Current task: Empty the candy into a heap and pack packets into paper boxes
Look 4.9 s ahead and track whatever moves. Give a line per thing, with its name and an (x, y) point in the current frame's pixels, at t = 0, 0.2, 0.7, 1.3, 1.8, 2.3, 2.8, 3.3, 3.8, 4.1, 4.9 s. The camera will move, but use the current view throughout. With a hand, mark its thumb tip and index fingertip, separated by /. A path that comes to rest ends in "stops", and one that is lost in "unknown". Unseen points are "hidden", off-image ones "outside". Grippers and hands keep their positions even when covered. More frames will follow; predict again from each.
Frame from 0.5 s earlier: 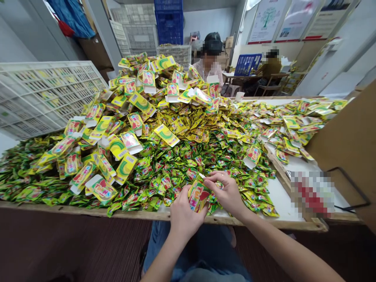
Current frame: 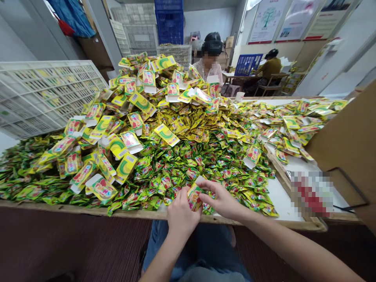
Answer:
yellow paper candy box: (195, 196) (194, 186) (196, 189) (197, 195) (202, 198) (274, 107) hidden hidden hidden hidden hidden
yellow paper candy box: (167, 135) (167, 135) (167, 135) (167, 135) (167, 135) (167, 135) (167, 135) (167, 135) (167, 135) (167, 135) (180, 125)
yellow candy packet: hidden hidden hidden hidden hidden hidden (208, 137) (220, 149) (228, 160) (225, 163) (236, 163)
green candy packet: hidden hidden hidden hidden hidden hidden hidden hidden (210, 156) (218, 169) (236, 167)
left hand: (197, 203)/(190, 190) (195, 193)/(185, 180) (194, 194)/(188, 189) (195, 197)/(191, 192) (201, 196)/(193, 193) (195, 200)/(184, 188) (188, 174)/(189, 169) (190, 144)/(192, 144) (210, 155)/(201, 155) (217, 165)/(208, 164) (174, 129)/(177, 125)
right hand: (198, 195)/(195, 188) (204, 185)/(203, 181) (203, 188)/(202, 186) (199, 198)/(196, 204) (202, 197)/(207, 194) (270, 110)/(265, 112) (206, 131)/(208, 133) (221, 143)/(222, 147) (226, 155)/(225, 158) (225, 160)/(218, 169) (233, 166)/(232, 167)

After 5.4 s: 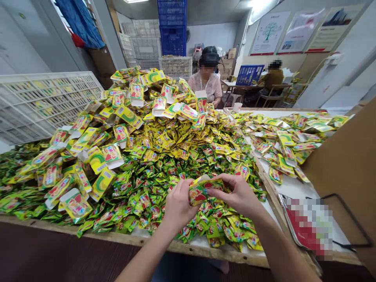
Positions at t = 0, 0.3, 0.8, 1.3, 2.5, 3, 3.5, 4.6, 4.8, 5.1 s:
yellow paper candy box: (198, 192) (198, 196) (191, 193) (189, 195) (276, 128) hidden hidden hidden hidden hidden
yellow paper candy box: (112, 155) (112, 155) (112, 155) (112, 155) (112, 155) (112, 155) (112, 155) (126, 162) (170, 189) (172, 202)
yellow candy packet: (213, 181) (205, 181) (198, 177) hidden hidden hidden hidden hidden hidden hidden
green candy packet: (213, 186) (209, 185) (198, 182) hidden hidden hidden hidden hidden hidden hidden
yellow candy packet: hidden hidden hidden hidden hidden (179, 154) (172, 168) (204, 190) (206, 186) (205, 184)
green candy packet: hidden hidden hidden hidden hidden hidden (152, 176) (199, 195) (198, 192) (199, 191)
left hand: (201, 197)/(194, 182) (202, 197)/(196, 186) (195, 195)/(186, 180) (196, 199)/(185, 183) (174, 210)/(171, 195) (144, 169)/(138, 160) (148, 171)/(147, 177) (133, 173)/(132, 157) (171, 200)/(165, 181) (176, 207)/(169, 189)
right hand: (206, 191)/(204, 187) (205, 191)/(203, 184) (196, 186)/(192, 173) (188, 190)/(189, 191) (256, 141)/(258, 141) (179, 155)/(180, 152) (169, 164)/(170, 167) (196, 194)/(201, 191) (194, 194)/(203, 185) (193, 193)/(200, 186)

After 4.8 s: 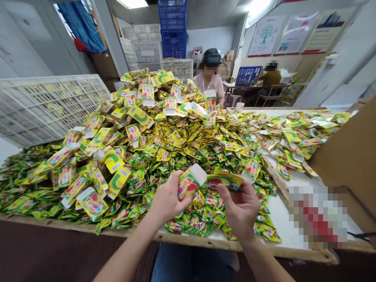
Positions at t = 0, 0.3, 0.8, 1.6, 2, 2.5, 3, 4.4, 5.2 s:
yellow paper candy box: (190, 183) (194, 194) (196, 199) (198, 195) (193, 192) (195, 197) (192, 199) hidden hidden
yellow candy packet: (228, 177) (228, 175) (208, 182) hidden hidden hidden hidden hidden hidden
green candy packet: (220, 183) (223, 182) (208, 187) hidden hidden hidden hidden hidden hidden
green and yellow candy packets: hidden hidden hidden hidden hidden hidden hidden (216, 153) (190, 191)
left hand: (191, 193)/(184, 175) (197, 199)/(190, 182) (199, 205)/(191, 189) (200, 203)/(193, 186) (184, 194)/(183, 184) (181, 196)/(184, 186) (193, 204)/(185, 193) (196, 152)/(192, 149) (192, 192)/(187, 184)
right hand: (217, 184)/(224, 177) (218, 183)/(223, 177) (206, 192)/(207, 185) (192, 203)/(198, 206) (198, 194)/(191, 195) (196, 201)/(192, 197) (196, 200)/(197, 193) (212, 152)/(213, 155) (193, 187)/(192, 194)

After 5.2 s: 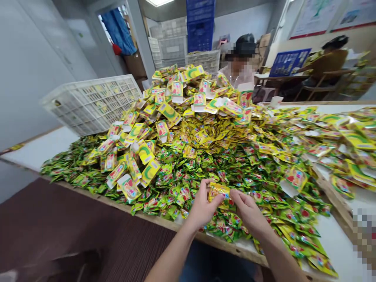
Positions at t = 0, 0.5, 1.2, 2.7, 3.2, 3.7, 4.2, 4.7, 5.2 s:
yellow paper candy box: (150, 172) (154, 168) (204, 205) (228, 217) (220, 196) (219, 196) (224, 198) (227, 215) (351, 113)
green and yellow candy packets: (220, 193) (224, 203) (220, 205) (228, 201) hidden hidden hidden hidden hidden
left hand: (223, 196)/(217, 186) (162, 174)/(151, 159) (208, 215)/(197, 199) (230, 228)/(224, 211) (218, 207)/(210, 187) (218, 205)/(211, 186) (220, 199)/(212, 186) (213, 207)/(213, 202) (206, 215)/(202, 201)
right hand: (226, 191)/(222, 197) (227, 200)/(228, 205) (221, 203)/(217, 202) (226, 191)/(231, 196) (226, 200)/(222, 196) (228, 202)/(217, 193) (228, 200)/(220, 200) (230, 218)/(229, 206) (309, 137)/(324, 132)

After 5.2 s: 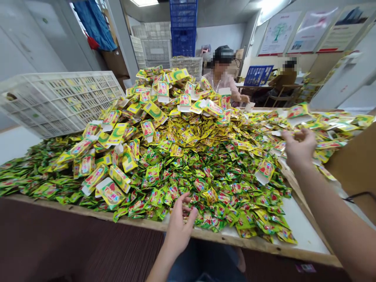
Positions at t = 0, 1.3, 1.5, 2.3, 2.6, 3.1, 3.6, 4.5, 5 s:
yellow paper candy box: (129, 160) (129, 160) (129, 160) (128, 159) (122, 149) (139, 159) (179, 188) (192, 191) (200, 187)
green candy packet: hidden (215, 163) (207, 162) hidden hidden hidden hidden hidden hidden
yellow candy packet: hidden hidden (195, 171) (217, 188) (223, 188) (218, 187) (192, 178) (201, 175) hidden
left hand: (194, 208)/(189, 196) (180, 151)/(181, 149) (194, 168)/(193, 159) (124, 159)/(115, 153) (129, 153)/(116, 145) (142, 165)/(135, 153) (185, 193)/(175, 180) (197, 193)/(188, 180) (203, 191)/(196, 178)
right hand: (273, 133)/(283, 129) (212, 162)/(215, 163) (204, 164)/(206, 164) (216, 187)/(218, 192) (219, 185)/(222, 189) (215, 186)/(218, 189) (191, 179)/(189, 174) (196, 178)/(199, 175) (203, 176)/(200, 183)

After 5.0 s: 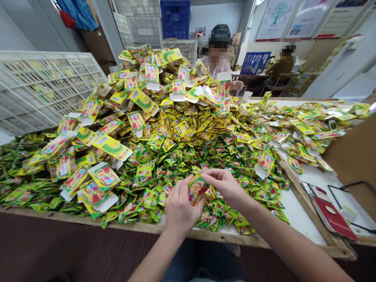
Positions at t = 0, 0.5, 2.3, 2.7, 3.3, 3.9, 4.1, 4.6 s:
yellow paper candy box: (197, 188) (204, 195) (173, 188) (288, 126) hidden hidden hidden hidden
yellow candy packet: hidden hidden hidden hidden (237, 135) (235, 162) (231, 166) (269, 157)
green candy packet: hidden hidden hidden hidden hidden hidden (205, 165) (265, 163)
left hand: (201, 192)/(193, 178) (208, 197)/(198, 178) (172, 192)/(175, 186) (201, 213)/(205, 208) (205, 211)/(208, 210) (198, 163)/(199, 161) (206, 162)/(203, 164) (243, 164)/(239, 165)
right hand: (201, 176)/(197, 183) (201, 192)/(202, 197) (177, 191)/(183, 191) (287, 119)/(288, 120) (236, 134)/(242, 136) (234, 163)/(230, 159) (229, 166)/(224, 163) (266, 159)/(262, 156)

